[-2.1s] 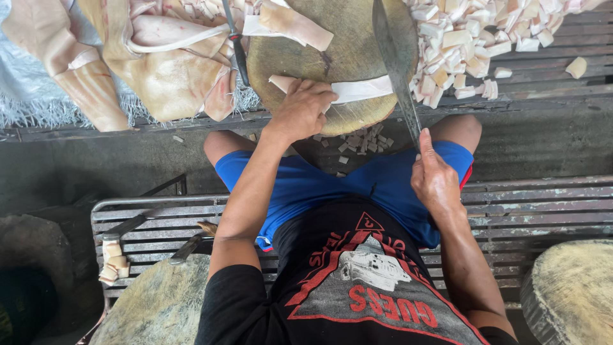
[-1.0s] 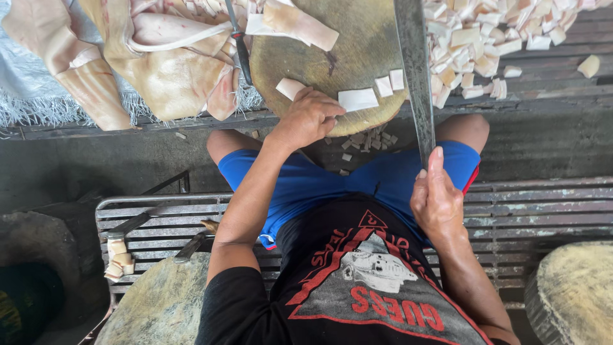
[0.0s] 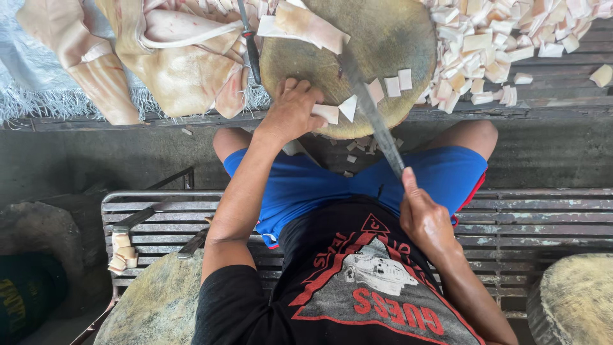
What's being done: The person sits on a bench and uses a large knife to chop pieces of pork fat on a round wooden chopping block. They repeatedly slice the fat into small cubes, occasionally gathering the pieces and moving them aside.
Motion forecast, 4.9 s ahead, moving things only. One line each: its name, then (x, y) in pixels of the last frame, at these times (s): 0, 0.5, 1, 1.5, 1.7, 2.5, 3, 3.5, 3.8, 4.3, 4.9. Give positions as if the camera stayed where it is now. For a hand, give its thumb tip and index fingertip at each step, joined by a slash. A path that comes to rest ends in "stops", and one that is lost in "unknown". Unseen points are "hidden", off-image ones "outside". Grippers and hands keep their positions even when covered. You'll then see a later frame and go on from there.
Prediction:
large machete knife: (369, 105) (418, 68) (374, 89) (369, 90) (418, 74) (379, 85) (454, 47) (453, 60) (426, 69) (402, 80) (425, 68)
long white pork fat strip: (322, 113) (369, 90) (355, 103) (345, 107) (351, 102) hidden hidden hidden hidden hidden hidden
pinkish pork skin strip: (312, 28) (312, 28) (312, 28) (312, 28) (312, 28) (312, 28) (312, 30) (340, 46) (383, 104) (377, 104) (368, 103)
left hand: (322, 125)/(318, 103) (351, 106)/(361, 90) (341, 126)/(343, 97) (337, 120)/(334, 97) (342, 119)/(339, 95) (275, 62)/(276, 27) (289, 38)/(292, 9) (330, 45)/(334, 42) (362, 100)/(366, 99) (353, 107)/(349, 105) (351, 107)/(351, 99)
right hand: (408, 198)/(411, 168) (435, 161)/(443, 129) (414, 183)/(413, 150) (409, 178)/(410, 147) (424, 177)/(443, 151) (413, 182)/(421, 154) (459, 142)/(474, 109) (455, 153)/(470, 121) (438, 163)/(452, 134) (433, 178)/(436, 145) (443, 172)/(456, 141)

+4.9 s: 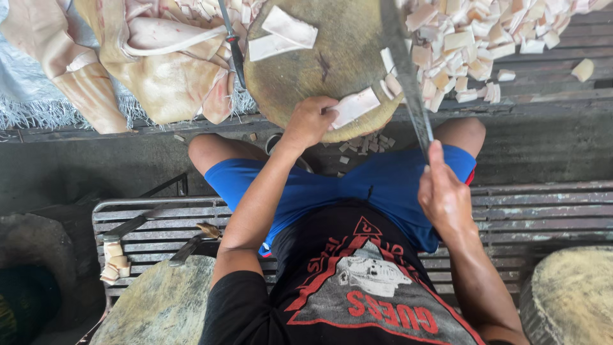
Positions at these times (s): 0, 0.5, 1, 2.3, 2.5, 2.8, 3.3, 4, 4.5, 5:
large machete knife: (406, 72) (414, 72) (401, 78) (414, 55) (417, 57) (415, 59) (438, 67) (384, 87) (383, 86) (394, 79)
white pork fat strip: (271, 46) (271, 46) (271, 46) (287, 52) (303, 63) (354, 82) (376, 102) (372, 103) (362, 105) hidden
white pork fat strip: (290, 27) (290, 27) (290, 27) (290, 27) (290, 27) (290, 27) (290, 27) (290, 27) (290, 27) (314, 51)
left hand: (337, 112)/(337, 104) (337, 112)/(334, 104) (338, 110)/(330, 102) (287, 66)/(276, 45) (301, 82)/(296, 62) (343, 91)/(349, 76) (356, 108)/(355, 98) (350, 109)/(350, 100) (351, 105)/(350, 95) (305, 77)/(303, 45)
right hand: (428, 173)/(439, 143) (430, 171)/(444, 146) (418, 172)/(432, 149) (441, 149)/(446, 119) (442, 147)/(447, 117) (441, 147)/(445, 116) (446, 160)/(463, 134) (421, 178)/(420, 143) (421, 178)/(422, 148) (422, 176)/(431, 149)

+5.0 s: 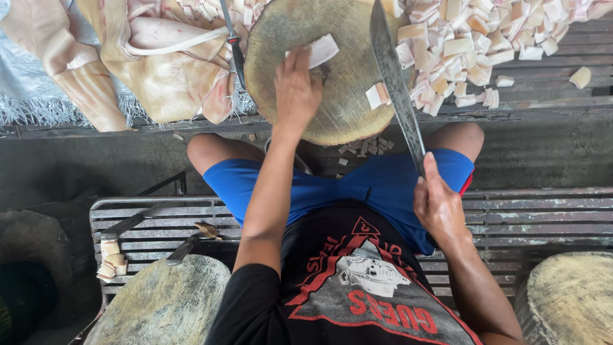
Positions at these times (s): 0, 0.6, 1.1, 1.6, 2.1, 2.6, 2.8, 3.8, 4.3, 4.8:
large machete knife: (395, 81) (420, 73) (393, 87) (390, 77) (398, 82) (378, 82) (377, 101) (453, 33) (483, 21) (504, 36)
white pork fat strip: (315, 53) (364, 99) (363, 104) (353, 107) (347, 108) hidden hidden hidden hidden hidden
left hand: (307, 79)/(305, 47) (350, 123)/(353, 95) (338, 110)/(339, 99) (340, 108)/(341, 105) (339, 108)/(340, 105) (334, 113)/(330, 100) (364, 136)/(362, 126) outside unknown
right hand: (422, 179)/(431, 151) (436, 166)/(449, 138) (423, 177)/(427, 147) (422, 177)/(427, 148) (425, 182)/(436, 158) (413, 184)/(417, 156) (432, 172)/(422, 143) (436, 123)/(458, 92) (453, 119)/(481, 87) (466, 122)/(497, 90)

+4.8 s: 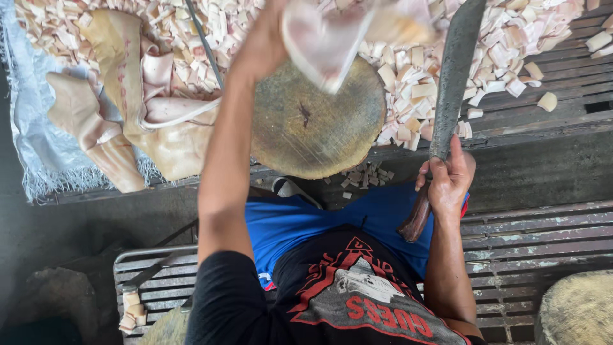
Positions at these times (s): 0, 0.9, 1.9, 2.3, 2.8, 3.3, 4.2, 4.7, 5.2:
large machete knife: (453, 86) (365, 122) (357, 128) (356, 122) (316, 134) (320, 133) (424, 141) (344, 129) (375, 120)
large pork skin sheet: (330, 38) (333, 128) (297, 157) (292, 164) (287, 163) (281, 163) (289, 159) (289, 157) (264, 135)
left hand: (313, 60)/(305, 13) (293, 162)/(283, 151) (286, 169)/(271, 157) (283, 173)/(267, 161) (280, 176)/(263, 165) (278, 175)/(261, 165) (285, 172)/(258, 163) (283, 160)/(257, 140) (322, 161)/(336, 112)
right hand: (436, 160)/(458, 130) (403, 200)/(403, 174) (394, 203)/(391, 177) (392, 200)/(389, 171) (363, 201)/(359, 173) (368, 207)/(362, 179) (370, 209)/(376, 190) (375, 203)/(378, 175) (396, 199)/(402, 172)

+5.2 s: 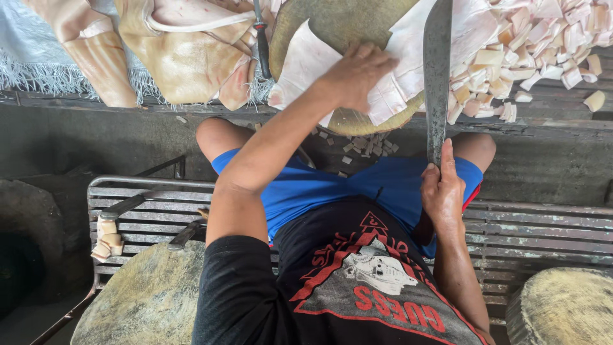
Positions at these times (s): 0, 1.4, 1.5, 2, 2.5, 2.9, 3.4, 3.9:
large machete knife: (437, 77) (408, 79) (421, 69) (392, 74) (499, 78) (378, 79) (358, 84) (361, 79)
large pork skin sheet: (305, 67) (297, 59) (315, 68) (359, 100) (351, 100) (341, 103) (343, 99) (336, 100)
left hand: (363, 111)/(395, 57) (294, 46)/(288, 26) (311, 54)/(302, 30) (331, 101)/(322, 88) (326, 104)/(316, 92) (324, 103)/(315, 92) (327, 108)/(307, 84) (324, 106)/(304, 82)
right hand: (434, 169)/(450, 142) (430, 165)/(437, 138) (439, 156)/(449, 126) (409, 166)/(418, 135) (449, 174)/(485, 157) (409, 169)/(413, 136) (394, 165)/(397, 132) (395, 168)/(397, 137)

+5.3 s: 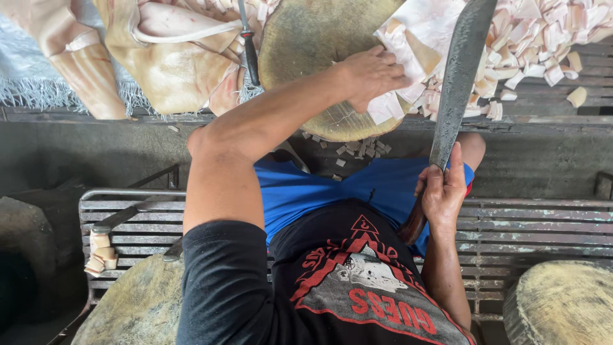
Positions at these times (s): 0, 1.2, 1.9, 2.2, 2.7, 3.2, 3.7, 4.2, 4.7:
large machete knife: (460, 81) (475, 82) (485, 84) (496, 86) (389, 87) (357, 68) (390, 77) (331, 91) (335, 96)
large pork skin sheet: (385, 103) (319, 39) (319, 39) (319, 39) (319, 39) hidden hidden hidden hidden
wide pork skin slab: (431, 24) (431, 24) (448, 24) (444, 28) (324, 97) (305, 96) (316, 110) (306, 107) (308, 107)
left hand: (356, 114)/(408, 81) (406, 45)/(417, 45) (398, 60)/(433, 22) (409, 59)/(420, 59) (290, 112)/(286, 101) (297, 85)/(288, 70) (296, 145)/(286, 135) (286, 130)/(254, 114) (287, 134)/(255, 113)
right hand: (436, 170)/(460, 142) (444, 170)/(471, 144) (451, 169)/(478, 143) (455, 168)/(482, 142) (421, 173)/(427, 143) (409, 143)/(404, 114) (412, 161)/(420, 130) (382, 173)/(377, 142) (381, 167)/(381, 137)

